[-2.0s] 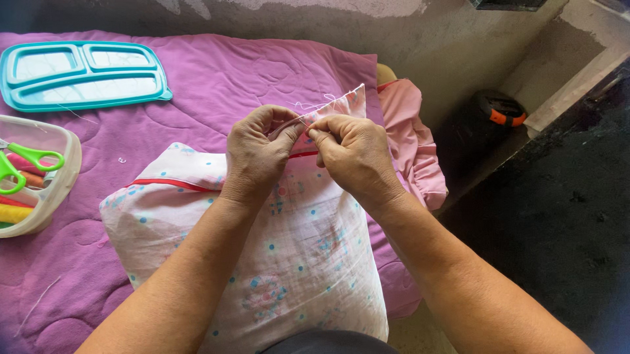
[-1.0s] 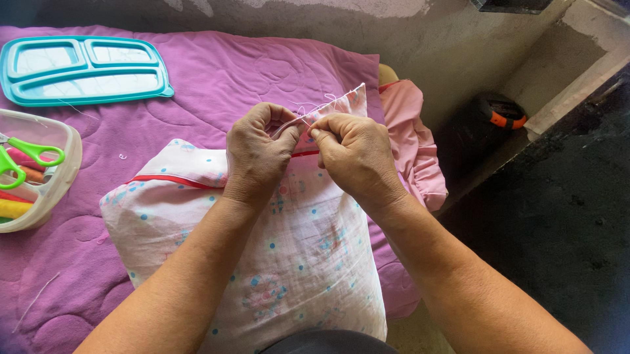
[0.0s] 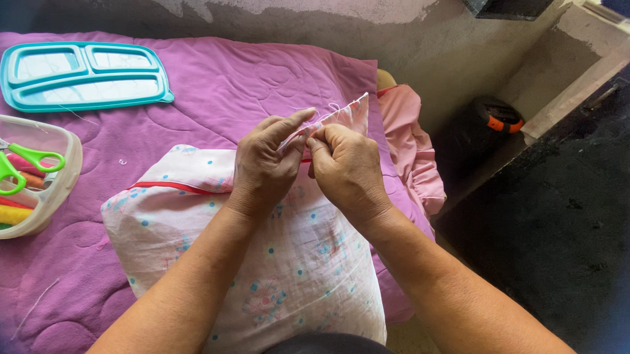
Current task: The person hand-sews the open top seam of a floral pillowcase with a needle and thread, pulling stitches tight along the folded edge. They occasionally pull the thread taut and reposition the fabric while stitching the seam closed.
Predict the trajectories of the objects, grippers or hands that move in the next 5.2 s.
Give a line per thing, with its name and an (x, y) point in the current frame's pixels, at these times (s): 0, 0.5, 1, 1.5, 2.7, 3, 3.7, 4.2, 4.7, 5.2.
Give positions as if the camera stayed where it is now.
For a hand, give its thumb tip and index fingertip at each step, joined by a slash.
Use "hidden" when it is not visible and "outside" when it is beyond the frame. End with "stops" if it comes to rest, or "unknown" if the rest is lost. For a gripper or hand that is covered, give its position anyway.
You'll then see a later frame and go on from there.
sewing needle with white thread: (306, 136) (307, 139) (305, 139) (304, 135) (315, 120) (309, 118) (310, 124) (307, 115) (299, 124) (310, 116)
left hand: (301, 139)/(309, 110) (302, 134)/(292, 115) (300, 131)/(303, 122) (300, 131)/(303, 126) (312, 137)/(317, 127) (309, 132)/(310, 123) (305, 126)/(305, 120) (301, 126)/(305, 116) (294, 121)/(296, 119) (304, 125)/(309, 115)
right hand: (310, 137)/(307, 145) (311, 140)/(309, 149) (311, 142)/(307, 150) (309, 145)/(309, 146) (308, 98)/(312, 102) (323, 110)/(326, 106) (308, 149)/(313, 135) (310, 118)/(313, 111) (315, 116)/(315, 112) (314, 114)/(315, 111)

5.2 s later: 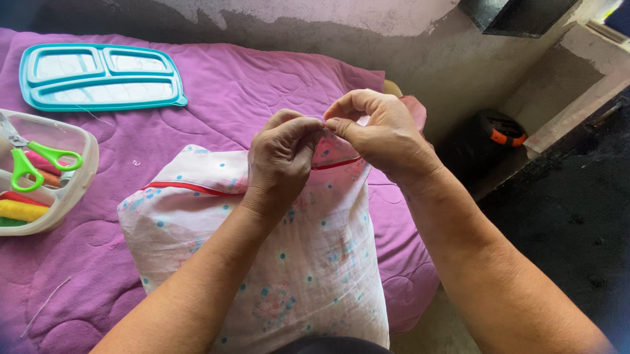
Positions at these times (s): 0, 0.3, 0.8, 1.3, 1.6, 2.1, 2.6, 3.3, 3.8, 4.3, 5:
sewing needle with white thread: (324, 125) (347, 95) hidden hidden hidden (297, 99) (237, 83) (274, 105) (265, 111) (287, 109) (280, 101)
left hand: (318, 134)/(324, 124) (320, 140)/(326, 131) (243, 46)/(254, 69) (11, 42)/(31, 72) outside/(11, 85) (316, 131)/(300, 115) (254, 81)/(240, 77) (289, 114)/(271, 104) (282, 119)/(267, 113) (294, 114)/(286, 109) (283, 102)/(274, 97)
right hand: (328, 123)/(329, 121) (363, 71)/(356, 80) (354, 96)/(346, 77) (374, 117)/(375, 117) (372, 117)/(374, 117) (379, 127)/(381, 126) (378, 129)/(379, 129) (374, 133)/(376, 134) (372, 124)/(376, 124) (322, 140)/(329, 138) (372, 122)/(372, 115)

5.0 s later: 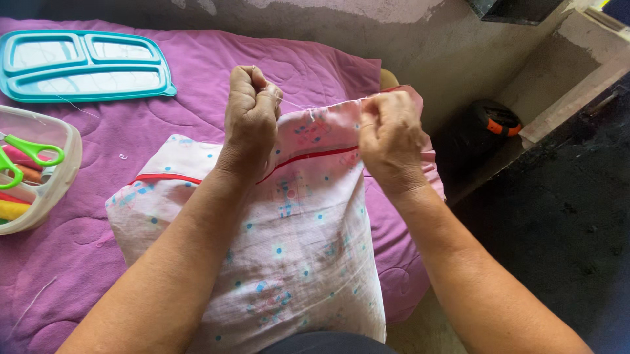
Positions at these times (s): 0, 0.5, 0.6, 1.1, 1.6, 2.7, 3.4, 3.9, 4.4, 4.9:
sewing needle with white thread: (273, 90) (290, 106) (293, 110) (311, 126) (314, 130) (314, 124) (323, 132) (322, 129) (321, 130) (328, 124)
left hand: (276, 91)/(266, 86) (263, 97)/(255, 94) (263, 99)/(251, 99) (310, 136)/(309, 125) (312, 135)/(315, 129) (316, 128)/(312, 122) (326, 137)/(297, 110) (318, 131)/(292, 99) (318, 134)/(293, 103) (311, 127)/(300, 110)
right hand: (369, 112)/(368, 105) (328, 114)/(326, 115) (333, 115)/(330, 114) (332, 116)/(329, 108) (326, 127)/(319, 129) (359, 95)/(349, 102) (333, 121)/(325, 129) (332, 127)/(325, 129) (326, 125)/(322, 134) (343, 127)/(343, 130)

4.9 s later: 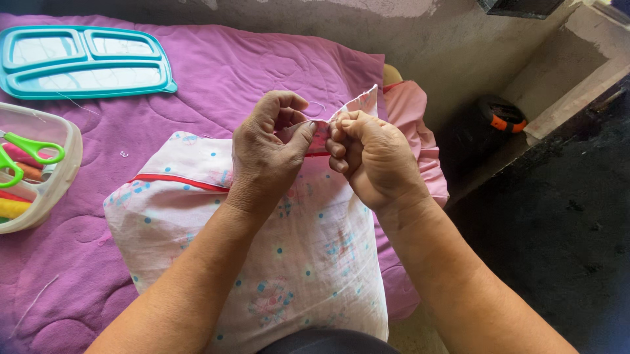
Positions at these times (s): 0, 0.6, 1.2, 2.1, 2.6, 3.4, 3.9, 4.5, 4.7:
sewing needle with white thread: (331, 121) (339, 109) (342, 118) (345, 106) (343, 112) (345, 105) (336, 107) (333, 118) (338, 117)
left hand: (314, 124)/(302, 107) (328, 110)/(332, 103) (324, 118)/(333, 114) (322, 110)/(335, 109) (348, 122)/(338, 116) (340, 111)/(342, 110) (323, 101)/(324, 100) (314, 105)/(306, 94) (326, 114)/(326, 112)
right hand: (346, 123)/(346, 126) (353, 107)/(349, 110) (350, 129)/(346, 133) (363, 101)/(355, 104) (364, 105)/(357, 105) (370, 105)/(359, 107) (353, 114)/(345, 117) (353, 128)/(347, 127) (360, 118)/(355, 123)

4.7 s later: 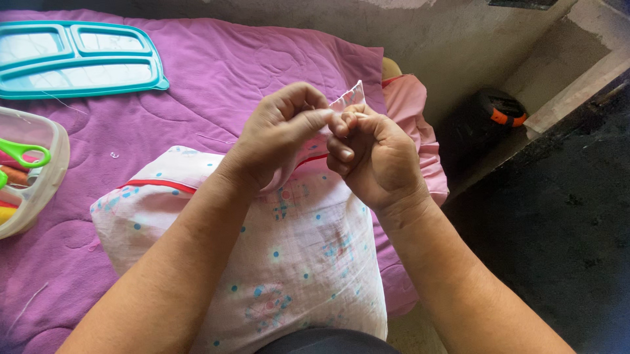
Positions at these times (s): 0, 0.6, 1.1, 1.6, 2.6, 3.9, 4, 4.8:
sewing needle with white thread: (337, 115) (321, 125) (308, 135) (304, 142) (341, 82) (164, 16) (204, 17) (434, 104)
left hand: (323, 112)/(324, 110) (309, 126)/(314, 126) (305, 134)/(308, 133) (309, 140)/(312, 140) (242, 90)/(242, 94) (158, 18)/(173, 22) (188, 13)/(200, 17) (179, 105)/(165, 98)
right hand: (360, 115)/(354, 121) (339, 135)/(331, 132) (332, 143)/(324, 138) (330, 144)/(323, 145) (345, 91)/(340, 71) (268, 178)/(253, 120) (266, 168)/(245, 132) (424, 104)/(421, 109)

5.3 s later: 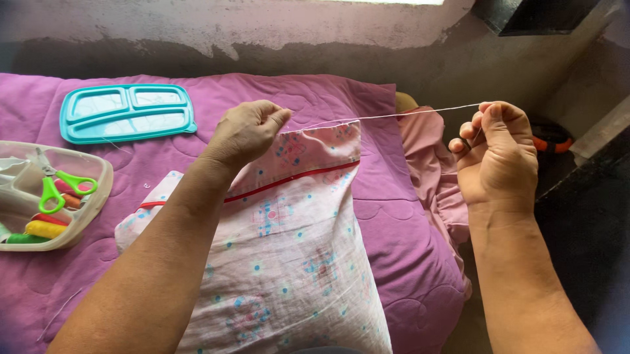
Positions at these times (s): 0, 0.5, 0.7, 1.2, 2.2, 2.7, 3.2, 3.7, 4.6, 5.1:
sewing needle with white thread: (474, 137) (465, 149) (416, 181) (278, 273) (278, 273) (298, 229) (316, 188) (372, 155) (403, 145) (287, 150)
left hand: (287, 116)/(283, 115) (261, 110)/(256, 118) (262, 111)/(258, 120) (273, 120)/(266, 129) (259, 118)/(258, 129) (256, 90)/(264, 88) (268, 158)/(270, 165) (93, 103)/(108, 109) (232, 133)/(231, 128) (282, 149)/(286, 142)
right hand: (496, 100)/(491, 107) (478, 133)/(481, 133) (380, 149)/(381, 148) (331, 133)/(334, 119) (378, 120)/(373, 122) (315, 162)/(309, 161) (320, 187)/(313, 188) (390, 146)/(385, 158) (419, 132)/(422, 136) (292, 159)/(296, 155)

